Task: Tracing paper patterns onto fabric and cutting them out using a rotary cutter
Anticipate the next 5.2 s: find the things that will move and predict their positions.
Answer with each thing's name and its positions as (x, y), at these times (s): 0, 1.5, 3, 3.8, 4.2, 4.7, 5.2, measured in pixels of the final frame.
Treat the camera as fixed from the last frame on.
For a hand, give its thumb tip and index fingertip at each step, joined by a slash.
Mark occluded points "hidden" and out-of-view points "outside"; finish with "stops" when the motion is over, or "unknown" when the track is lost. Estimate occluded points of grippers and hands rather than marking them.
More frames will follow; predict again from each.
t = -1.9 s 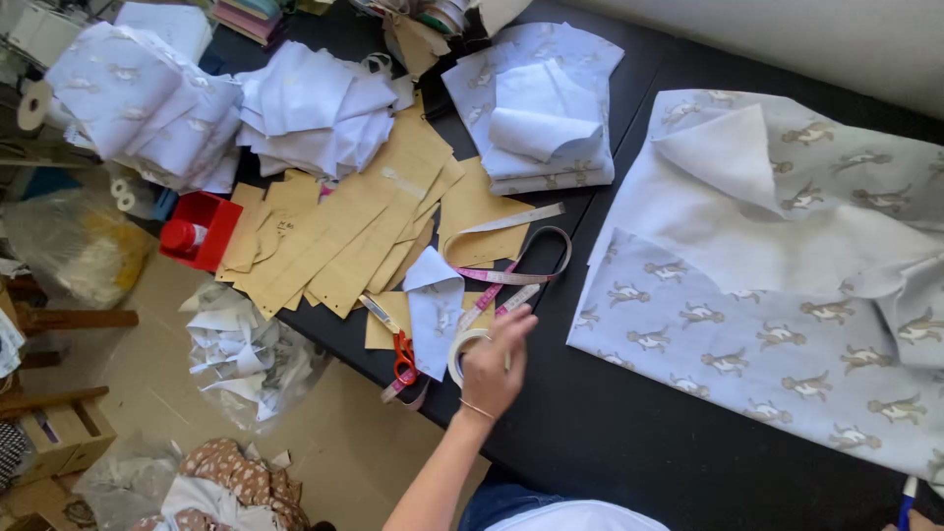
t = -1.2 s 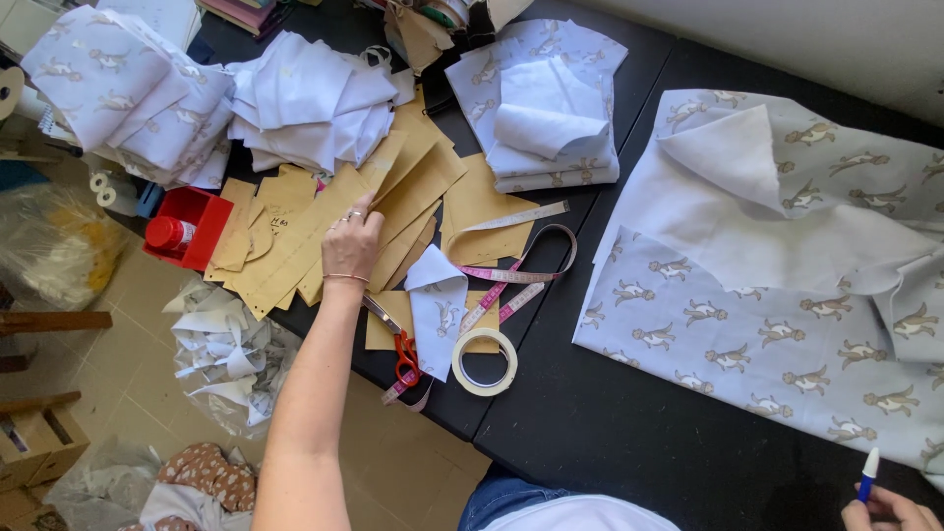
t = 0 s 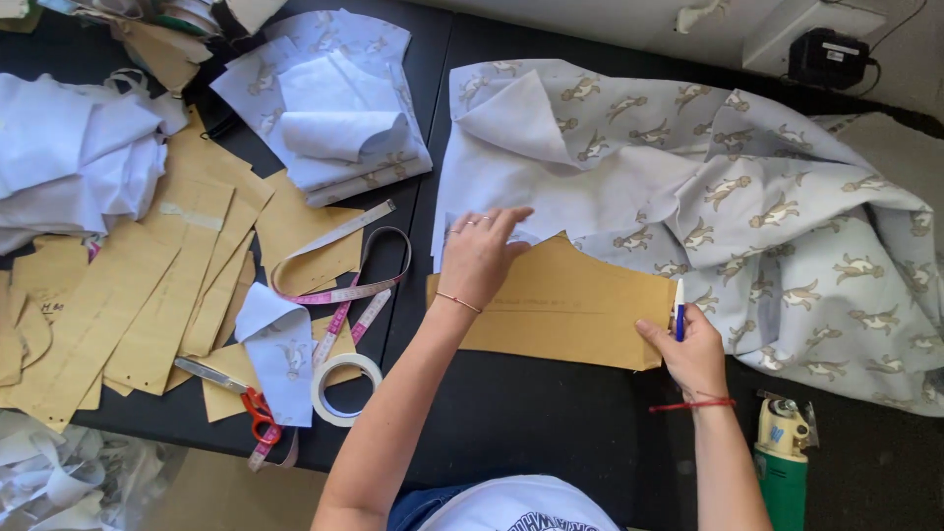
brown paper pattern piece with pointed peak: (558, 305) (560, 347) (560, 347) (558, 328) (557, 324) stops
blue pen with white cap: (680, 311) (756, 403) (672, 264) (680, 369) (675, 367) (655, 377) (681, 382)
large grey animal-print fabric: (693, 221) (693, 221) (699, 223) (702, 247) stops
left hand: (524, 249)/(530, 221) (434, 370)/(426, 355) (458, 263)/(453, 247) (461, 344)/(449, 340) (457, 336)/(443, 340) (460, 332)/(445, 336) (474, 343)/(474, 324)
right hand: (642, 328)/(661, 313) (734, 402)/(742, 411) (685, 272)/(682, 254) (650, 376)/(663, 374) (649, 381)/(659, 370) (637, 385)/(650, 378) (646, 387)/(658, 377)

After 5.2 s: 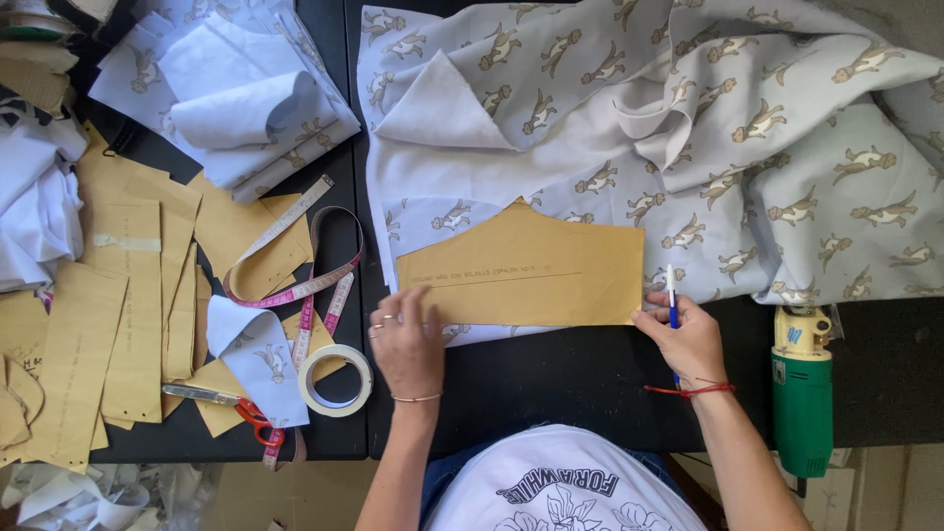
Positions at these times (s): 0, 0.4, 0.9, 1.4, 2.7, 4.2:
brown paper pattern piece with pointed peak: (524, 271) (554, 275) (538, 275) (530, 277) (519, 268) (511, 259)
blue pen with white cap: (673, 302) (665, 302) (675, 262) (669, 258) (655, 143) (662, 245)
large grey animal-print fabric: (652, 159) (652, 159) (652, 159) (652, 159) (634, 142) (634, 148)
left hand: (438, 310)/(431, 291) (518, 307)/(523, 258) (447, 313)/(420, 298) (432, 334)/(415, 325) (407, 223)/(392, 212) (415, 319)/(399, 318)
right hand: (634, 315)/(648, 301) (638, 318)/(630, 300) (635, 279)/(657, 270) (641, 276)/(656, 263) (664, 140)/(658, 137) (617, 260)/(648, 243)

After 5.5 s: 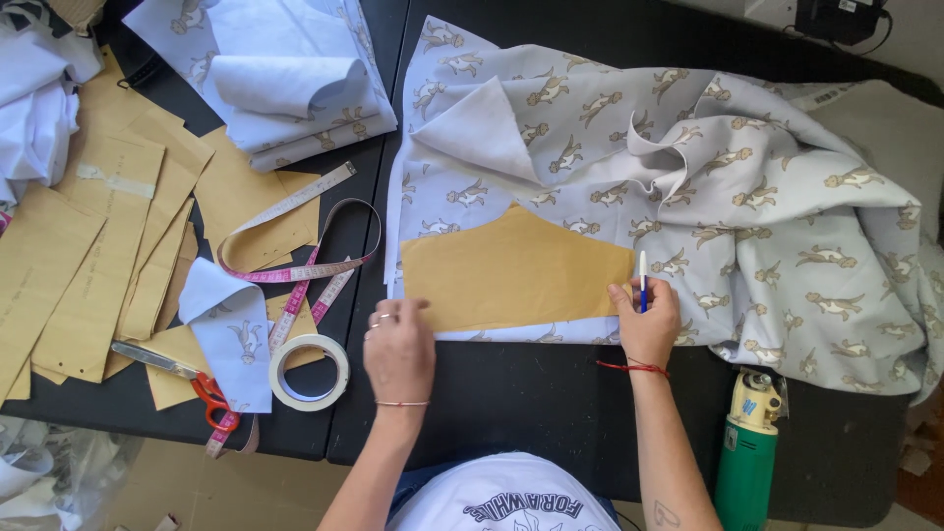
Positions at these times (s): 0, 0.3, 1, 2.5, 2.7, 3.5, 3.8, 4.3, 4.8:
blue pen with white cap: (643, 283) (632, 286) (506, 272) (558, 191) (569, 207) (664, 291) (668, 361) (488, 313) (623, 296)
left hand: (431, 320)/(429, 307) (588, 286)/(601, 266) (500, 353)/(486, 302) (478, 307)/(444, 242) (517, 279)/(503, 220) (611, 300)/(627, 262) (613, 307)/(628, 260) (418, 318)/(433, 316) (408, 323)/(431, 316)
right hand: (613, 285)/(636, 285) (615, 287)/(633, 281) (464, 284)/(460, 273) (531, 192)/(531, 189) (543, 198)/(544, 195) (657, 272)/(661, 265) (655, 336)/(656, 331) (470, 327)/(465, 317) (593, 313)/(590, 304)

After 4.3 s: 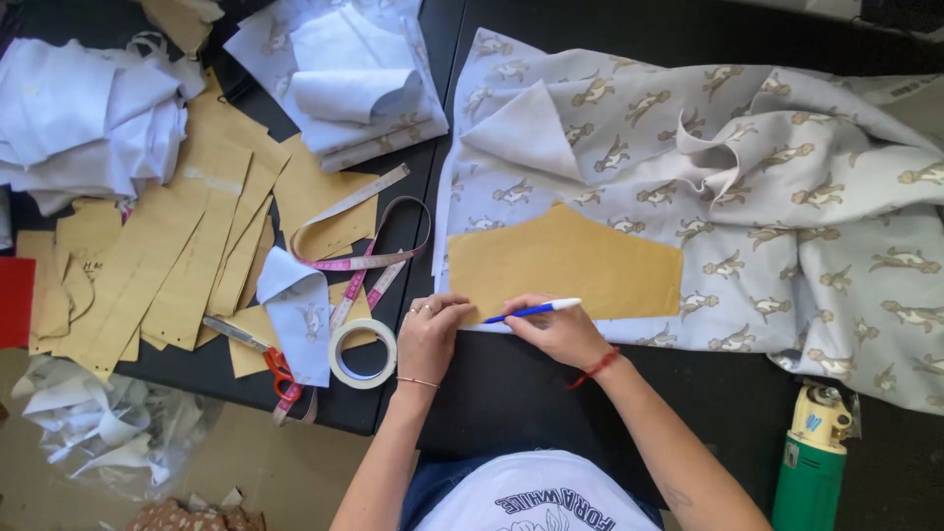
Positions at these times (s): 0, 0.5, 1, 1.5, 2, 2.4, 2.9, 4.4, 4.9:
brown paper pattern piece with pointed peak: (562, 268) (562, 268) (568, 278) (747, 414) outside outside outside hidden hidden
blue pen with white cap: (531, 310) (672, 300) (720, 402) (730, 412) stops
green electric rotary cutter: (811, 460) (811, 460) (811, 460) (811, 460) (811, 460) (811, 460) (811, 460) (712, 445) (719, 403)
left hand: (464, 311)/(478, 310) (454, 315)/(476, 310) (475, 318)/(450, 288) (672, 470)/(672, 483) outside outside outside (656, 364)/(683, 341) (657, 359)/(681, 338)
right hand: (512, 320)/(507, 310) (638, 314)/(635, 305) (706, 417)/(723, 431) outside/(730, 443) outside outside outside (696, 432)/(722, 431) (689, 382)/(726, 381)

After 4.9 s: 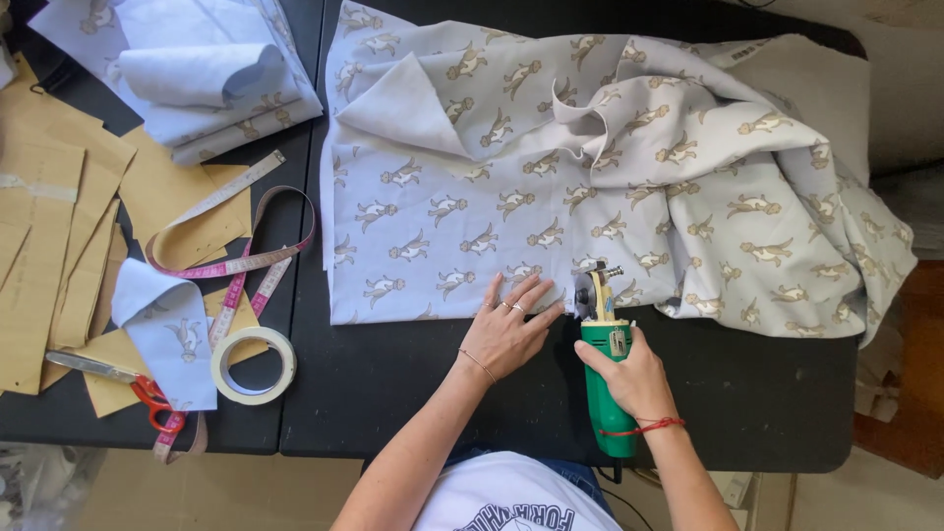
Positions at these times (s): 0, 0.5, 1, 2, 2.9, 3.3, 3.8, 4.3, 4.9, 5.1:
green electric rotary cutter: (606, 361) (603, 292) (645, 231) (557, 196) (491, 136) (474, 149) (447, 175) (382, 197) (578, 254) (673, 349)
left hand: (547, 329)/(564, 305) (543, 324)/(558, 303) (538, 310)/(537, 309) (460, 232)/(457, 223) (438, 231)/(446, 229) (440, 233)/(446, 229) (442, 232)/(444, 233) (440, 228)/(441, 231) (504, 324)/(507, 316) (538, 350)/(546, 315)
right hand: (572, 346)/(609, 340) (563, 273)/(603, 264) (645, 263)/(639, 217) (552, 231)/(554, 181) (513, 152)/(479, 123) (497, 157)/(464, 137) (463, 194)/(430, 156) (389, 225)/(371, 180) (552, 298)/(559, 238) (636, 379)/(651, 346)

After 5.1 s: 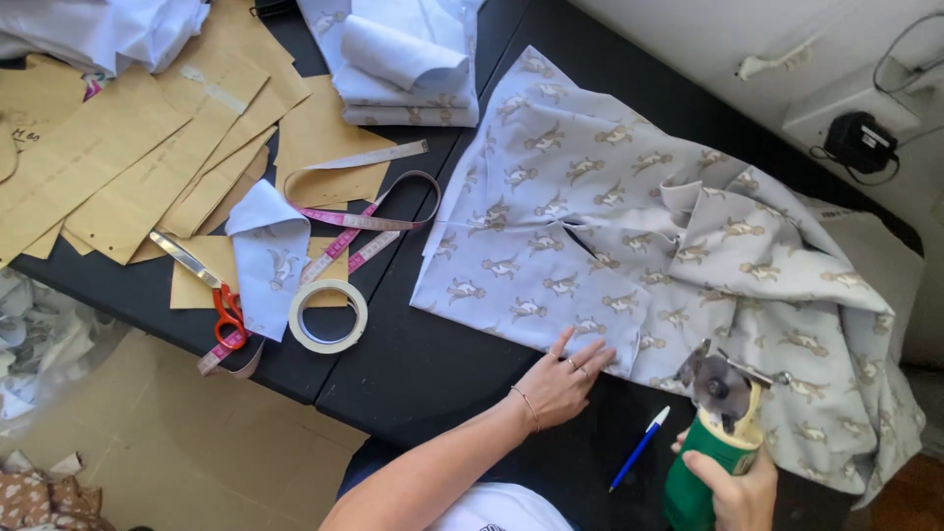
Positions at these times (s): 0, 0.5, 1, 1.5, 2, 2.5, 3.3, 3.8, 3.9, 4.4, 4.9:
green electric rotary cutter: (718, 438) (636, 528) (612, 494) (566, 448) (519, 399) (462, 350) (399, 380) (366, 347) (370, 342) (423, 282) (584, 484)
small pointed animal-print fabric piece: (528, 292) (511, 341) (508, 340) (508, 332) (500, 324) (513, 320) (518, 341) stops
thin pale fabric strip: hidden hidden hidden hidden hidden hidden (328, 326) (334, 330) (333, 333) (358, 321) (350, 313)
left hand: (588, 396)/(604, 368) (523, 471)/(547, 456) (527, 485)/(540, 472) (525, 484)/(539, 473) (517, 485)/(538, 473) (523, 481)/(538, 473) (342, 277)/(337, 275) (388, 276)/(380, 277) (388, 276)/(380, 278) (385, 282)/(378, 281) (349, 309)/(339, 310)
right hand: (682, 453)/(701, 428) outside/(639, 522) (604, 526)/(611, 479) (559, 482)/(571, 432) (500, 434)/(527, 394) (452, 381)/(474, 345) (376, 351)/(416, 357) (359, 315)/(382, 348) (365, 305)/(388, 340) (408, 231)/(452, 276) (555, 464)/(603, 494)

